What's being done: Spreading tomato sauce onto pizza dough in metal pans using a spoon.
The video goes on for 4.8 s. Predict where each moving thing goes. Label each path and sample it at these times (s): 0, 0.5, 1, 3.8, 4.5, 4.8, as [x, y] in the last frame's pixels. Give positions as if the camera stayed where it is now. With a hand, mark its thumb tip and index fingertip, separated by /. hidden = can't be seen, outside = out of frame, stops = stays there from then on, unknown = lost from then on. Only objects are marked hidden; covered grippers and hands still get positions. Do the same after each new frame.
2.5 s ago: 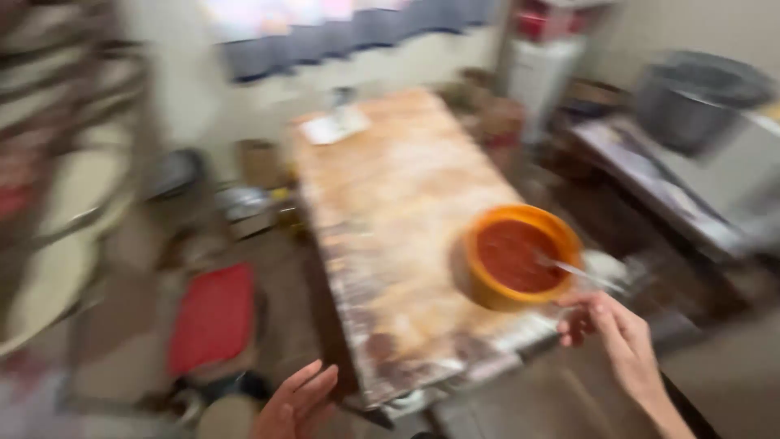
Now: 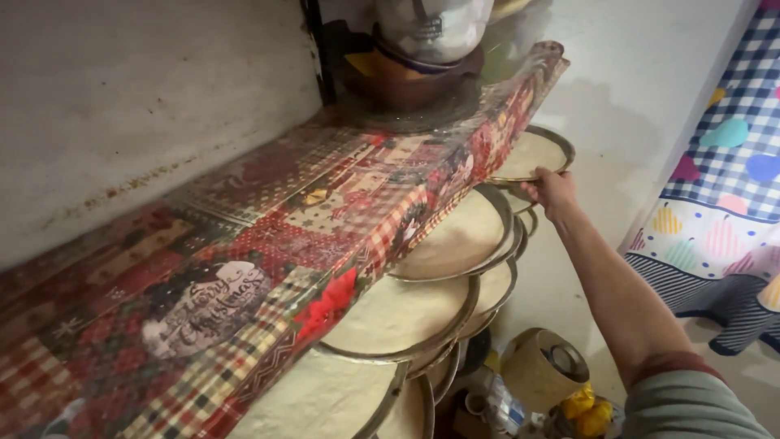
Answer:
round metal pan with pizza dough: [526, 155] [584, 175] outside hidden hidden hidden
right hand: [538, 166]/[533, 173] [647, 208]/[659, 204] outside unknown

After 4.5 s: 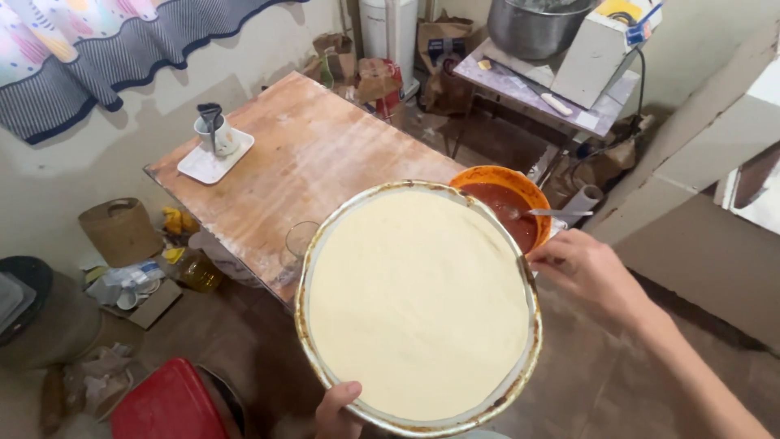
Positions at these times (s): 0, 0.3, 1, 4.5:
round metal pan with pizza dough: [418, 307] [417, 309] [417, 307] [377, 312]
metal spoon: [551, 213] [551, 213] [551, 213] [505, 207]
left hand: [352, 385]/[366, 343] [349, 391]/[361, 349] [351, 387]/[365, 351] outside/[348, 398]
right hand: [538, 267]/[532, 258] [524, 282]/[519, 270] [542, 261]/[530, 258] [539, 215]/[513, 202]

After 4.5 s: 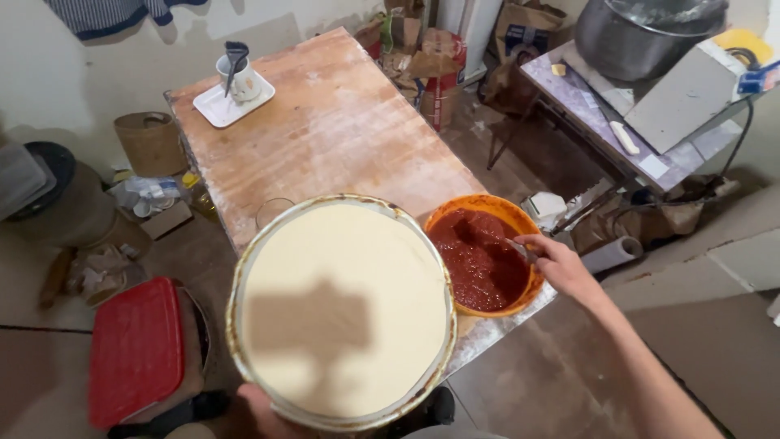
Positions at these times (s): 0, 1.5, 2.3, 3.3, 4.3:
round metal pan with pizza dough: [341, 311] [474, 304] [494, 314] [466, 294] [289, 295]
metal spoon: [509, 243] [445, 274] [458, 295] [452, 315] [510, 284]
left hand: [259, 430]/[286, 386] [337, 316]/[396, 281] [338, 303]/[408, 269] [308, 262]/[379, 240] [165, 392]/[204, 320]
right hand: [543, 263]/[520, 240] [491, 286]/[460, 267] [486, 296]/[454, 282] [503, 299]/[460, 293] [527, 284]/[506, 279]

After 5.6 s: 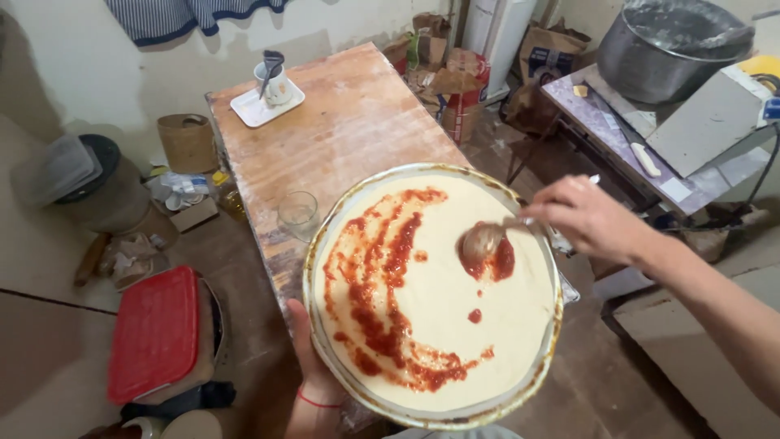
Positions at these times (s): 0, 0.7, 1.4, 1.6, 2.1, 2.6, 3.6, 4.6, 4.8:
round metal pan with pizza dough: [433, 295] [444, 309] [405, 277] [401, 266] [414, 268] [420, 279] [440, 289] [452, 294] [458, 298]
metal spoon: [517, 224] [500, 199] [498, 223] [513, 272] [499, 216] [486, 195] [485, 263] [498, 291] [459, 259]
left hand: [284, 303]/[351, 268] [298, 311]/[364, 281] [268, 319]/[317, 275] [275, 321]/[321, 273] [287, 322]/[333, 273] [285, 319]/[340, 275] [294, 297]/[360, 260] [307, 286]/[378, 258] [311, 285]/[379, 255]
right hand: [553, 219]/[521, 216] [544, 198]/[510, 188] [548, 242]/[515, 219] [564, 292]/[529, 266] [535, 245]/[515, 217] [532, 221]/[500, 196] [545, 260]/[497, 240] [551, 284]/[497, 275] [505, 274]/[470, 252]

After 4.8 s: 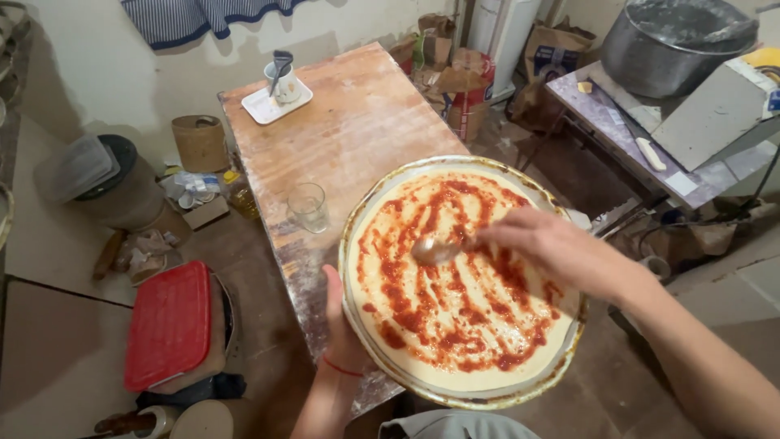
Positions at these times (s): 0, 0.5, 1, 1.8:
metal spoon: [466, 245] [497, 239] [556, 301] [506, 198]
left hand: [321, 265]/[387, 240] [324, 259]/[388, 237] [326, 258]/[387, 235] [334, 277]/[396, 251]
right hand: [509, 260]/[476, 239] [539, 253]/[504, 233] [585, 295]/[545, 291] [532, 216]/[521, 197]

